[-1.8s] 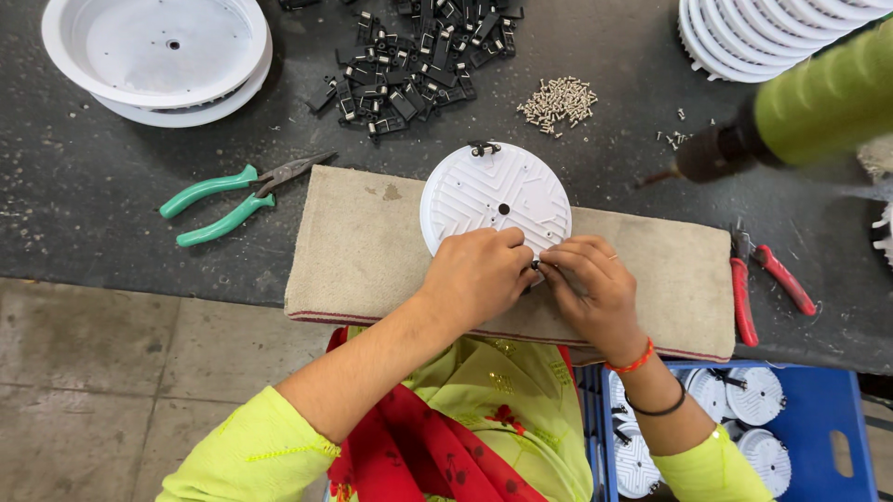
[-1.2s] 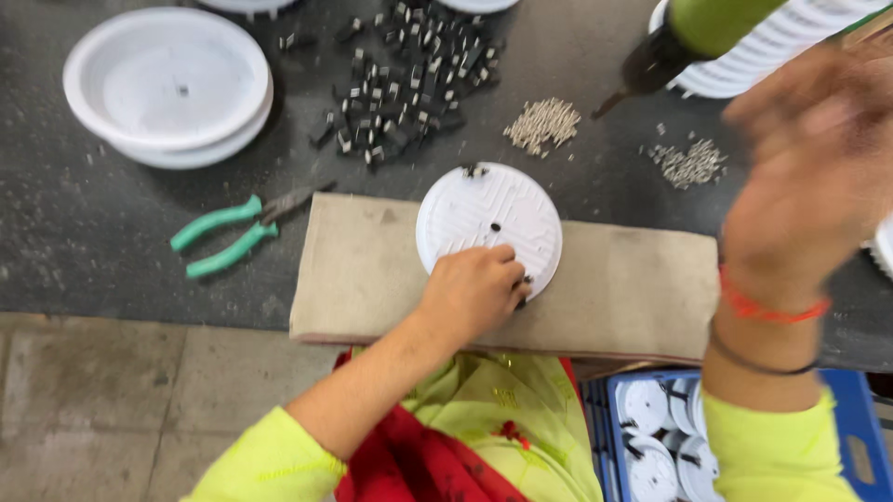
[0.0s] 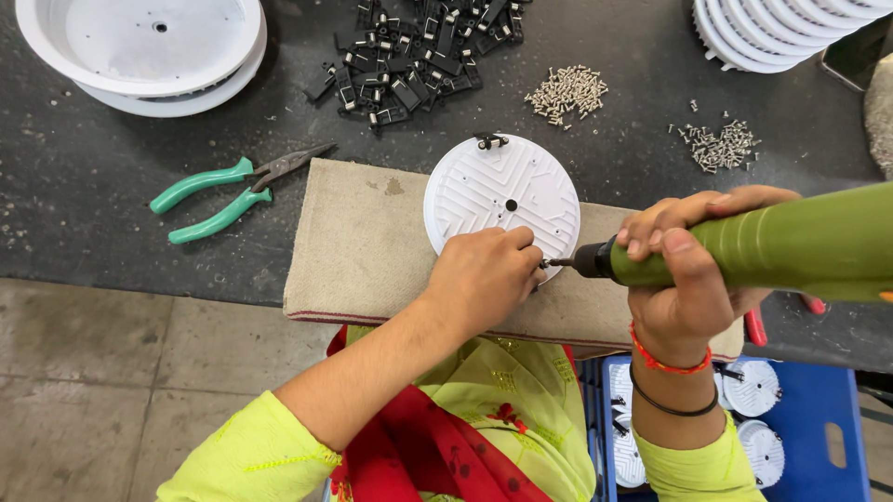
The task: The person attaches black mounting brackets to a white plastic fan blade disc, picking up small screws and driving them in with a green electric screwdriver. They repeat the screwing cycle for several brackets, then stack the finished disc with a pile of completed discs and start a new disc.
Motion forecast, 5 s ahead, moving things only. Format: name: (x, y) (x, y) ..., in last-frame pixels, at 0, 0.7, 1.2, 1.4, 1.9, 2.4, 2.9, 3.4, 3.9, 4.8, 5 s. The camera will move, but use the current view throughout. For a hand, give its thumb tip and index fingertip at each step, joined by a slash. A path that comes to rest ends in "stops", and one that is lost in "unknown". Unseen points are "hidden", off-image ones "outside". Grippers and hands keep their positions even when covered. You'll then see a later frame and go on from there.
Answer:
green electric screwdriver: (746, 251) (711, 245) (732, 203) (802, 212) outside outside outside outside (843, 193) (719, 216) (713, 217)
left hand: (539, 277)/(520, 273) (536, 272)/(527, 268) (529, 288)/(525, 263) (540, 278)/(535, 255) (549, 273)/(516, 200) (550, 272)/(518, 202) (554, 272)/(519, 202) (542, 277)/(523, 201) (556, 279)/(524, 205) (560, 269)/(522, 200) (560, 269)/(522, 200)
right hand: (681, 233)/(723, 207) (659, 236)/(700, 213) (670, 214)/(697, 188) (762, 225)/(760, 191) (771, 90)/(741, 87) (667, 125)/(675, 97) (658, 128)/(669, 118) (541, 267)/(538, 249) (836, 289)/outside (659, 190)/(701, 178) (651, 191)/(695, 178)

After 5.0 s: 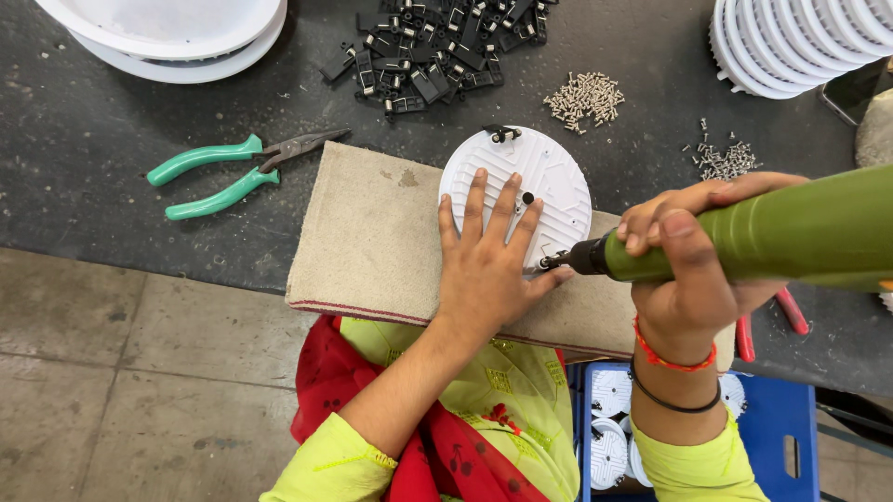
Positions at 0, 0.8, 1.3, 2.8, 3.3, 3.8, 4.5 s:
white ribbed plastic disc: (515, 199) (515, 198) (536, 282) (520, 223) stops
green electric screwdriver: (746, 238) (747, 239) (892, 238) (767, 298) (757, 296) (757, 307) (741, 312)
black spring bracket: (553, 261) (553, 261) (589, 228) (516, 151) stops
black spring bracket: (502, 134) (502, 134) hidden (552, 285) stops
left hand: (568, 276)/(536, 205) (556, 277)/(533, 201) (556, 327)/(530, 311) (551, 299)/(545, 271) stops
right hand: (682, 207)/(727, 198) (629, 225)/(678, 210) outside outside/(768, 280) outside/(752, 279) outside/(756, 286) outside/(748, 288)

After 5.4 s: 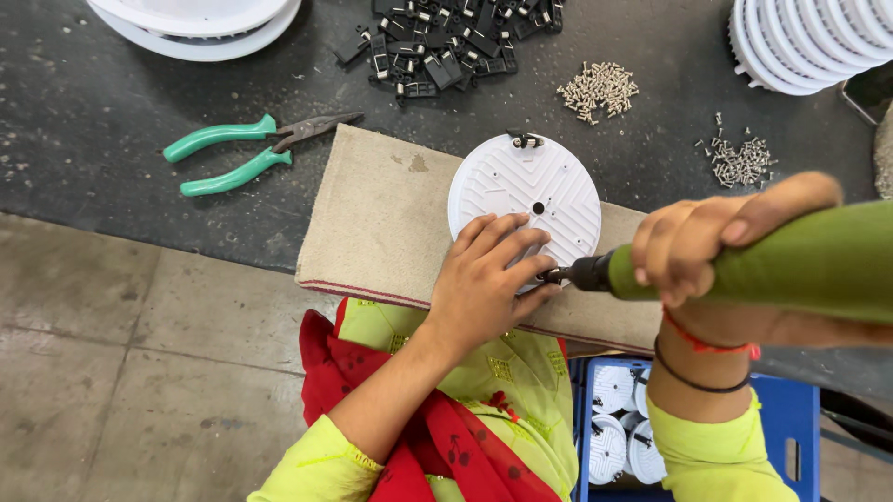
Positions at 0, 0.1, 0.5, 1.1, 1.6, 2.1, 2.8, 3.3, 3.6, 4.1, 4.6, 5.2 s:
green electric screwdriver: (746, 261) (750, 259) (759, 284) (757, 314) (812, 258) (855, 178) (886, 71) stops
black spring bracket: (551, 276) (553, 275) (556, 275) (550, 276) (558, 232) (491, 61) (558, 121) (557, 129) stops
black spring bracket: hidden hidden hidden hidden hidden hidden hidden (414, 73) (411, 80) (512, 297) (523, 298) (525, 297)
left hand: (553, 287)/(546, 261) (556, 288)/(549, 262) (562, 289)/(552, 268) (552, 292)/(550, 270) (556, 245)/(547, 224) (514, 71)/(505, 54) (436, 34)/(415, 35) (427, 91)/(409, 59) (433, 91)/(425, 71) (497, 303)/(500, 289) (508, 300)/(505, 294) (515, 299)/(510, 299)
right hand: outside/(751, 238) outside/(774, 229) outside/(773, 256) (822, 352)/(705, 283) outside outside/(783, 169) (579, 115)/(573, 109) (619, 197)/(617, 189) (578, 265)/(578, 255) (538, 306)/(532, 288) (543, 304)/(542, 293) (545, 301)/(538, 294)

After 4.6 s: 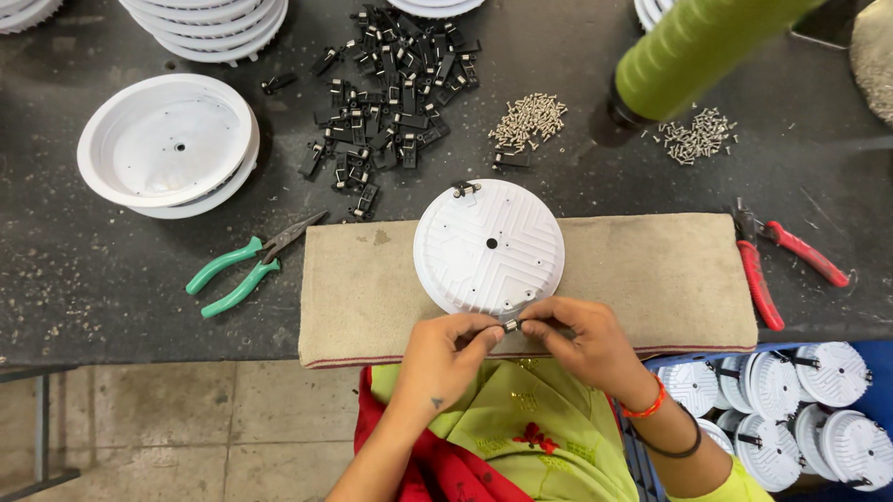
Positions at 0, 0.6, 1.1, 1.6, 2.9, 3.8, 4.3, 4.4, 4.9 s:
black spring bracket: (509, 326) (514, 325) (525, 335) (542, 366) (534, 310) (527, 310) (528, 312) (531, 310) (535, 307)
left hand: (493, 333)/(492, 327) (498, 330)/(497, 331) (496, 331)/(515, 340) (536, 372)/(534, 374) (538, 277)/(532, 278) (514, 303)/(504, 301) (527, 312)/(513, 309) (530, 307)/(515, 307) (532, 308)/(526, 294)
right hand: (530, 327)/(527, 317) (537, 323)/(530, 318) (534, 351)/(525, 347) (548, 372)/(551, 374) (547, 287)/(537, 277) (542, 294)/(532, 290) (542, 288)/(536, 283) (552, 275)/(540, 269) (545, 296)/(537, 292)

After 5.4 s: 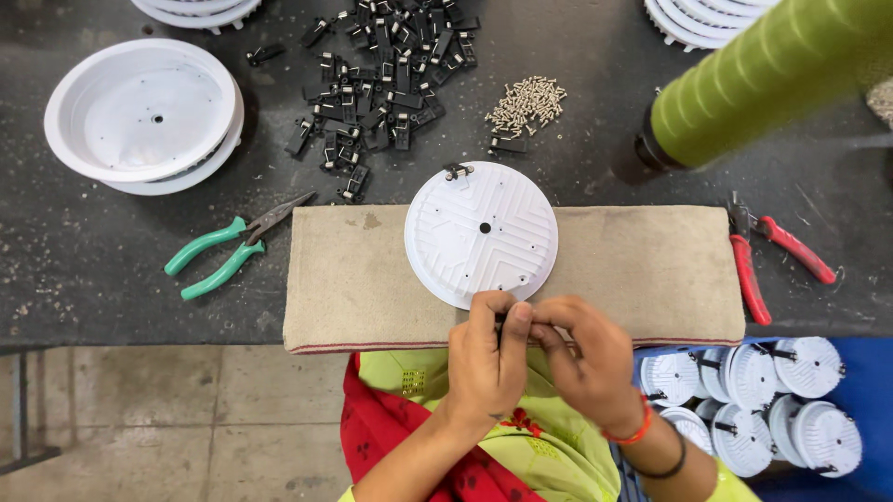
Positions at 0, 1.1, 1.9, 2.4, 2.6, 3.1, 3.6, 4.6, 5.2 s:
black spring bracket: (502, 322) (452, 369) (474, 384) (483, 400) (472, 388) (481, 362) (481, 361) (488, 371) (499, 347)
red-handled cutters: (763, 250) (763, 250) (565, 388) (566, 406) (596, 392) (744, 261) stops
left hand: (525, 312)/(517, 312) (487, 348)/(486, 331) (513, 375)/(514, 367) (522, 392)/(519, 385) (512, 376)/(514, 365) (494, 356)/(508, 349) (499, 354)/(511, 345) (477, 322)/(492, 303) (497, 342)/(497, 318)
right hand: (537, 324)/(537, 315) (729, 266)/(781, 224) (550, 406)/(541, 345) (563, 403)/(540, 362) (568, 383)/(569, 339) (678, 230)/(677, 218) (630, 230)/(640, 227) (502, 379)/(502, 366) (542, 347)/(540, 334)

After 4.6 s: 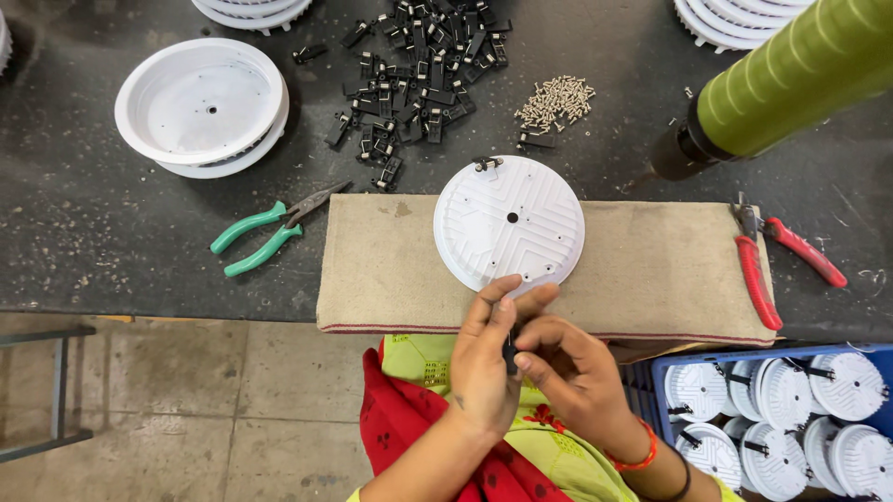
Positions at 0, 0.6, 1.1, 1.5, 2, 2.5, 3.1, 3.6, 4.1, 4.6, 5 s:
black spring bracket: (511, 353) (522, 330) (526, 335) (528, 337) (536, 314) (536, 303) (547, 303) (549, 297) (558, 312) (551, 284) hidden
left hand: (501, 304)/(516, 287) (520, 325)/(520, 302) (518, 339)/(510, 319) (521, 350)/(517, 332) (530, 321)/(529, 308) (523, 300)/(523, 294) (533, 310)/(534, 300) (526, 293)/(531, 298) (557, 317)/(550, 321) (536, 272)/(527, 256) (569, 254)/(567, 252)
right hand: (524, 363)/(524, 349) (565, 333)/(563, 319) (560, 341)/(582, 328) (559, 345)/(593, 341) (563, 318)/(550, 307) (558, 303)/(553, 292) (567, 313)/(562, 299) (561, 313)/(550, 302) (566, 322)/(560, 329) (535, 300)/(565, 302) (550, 315)/(556, 295)

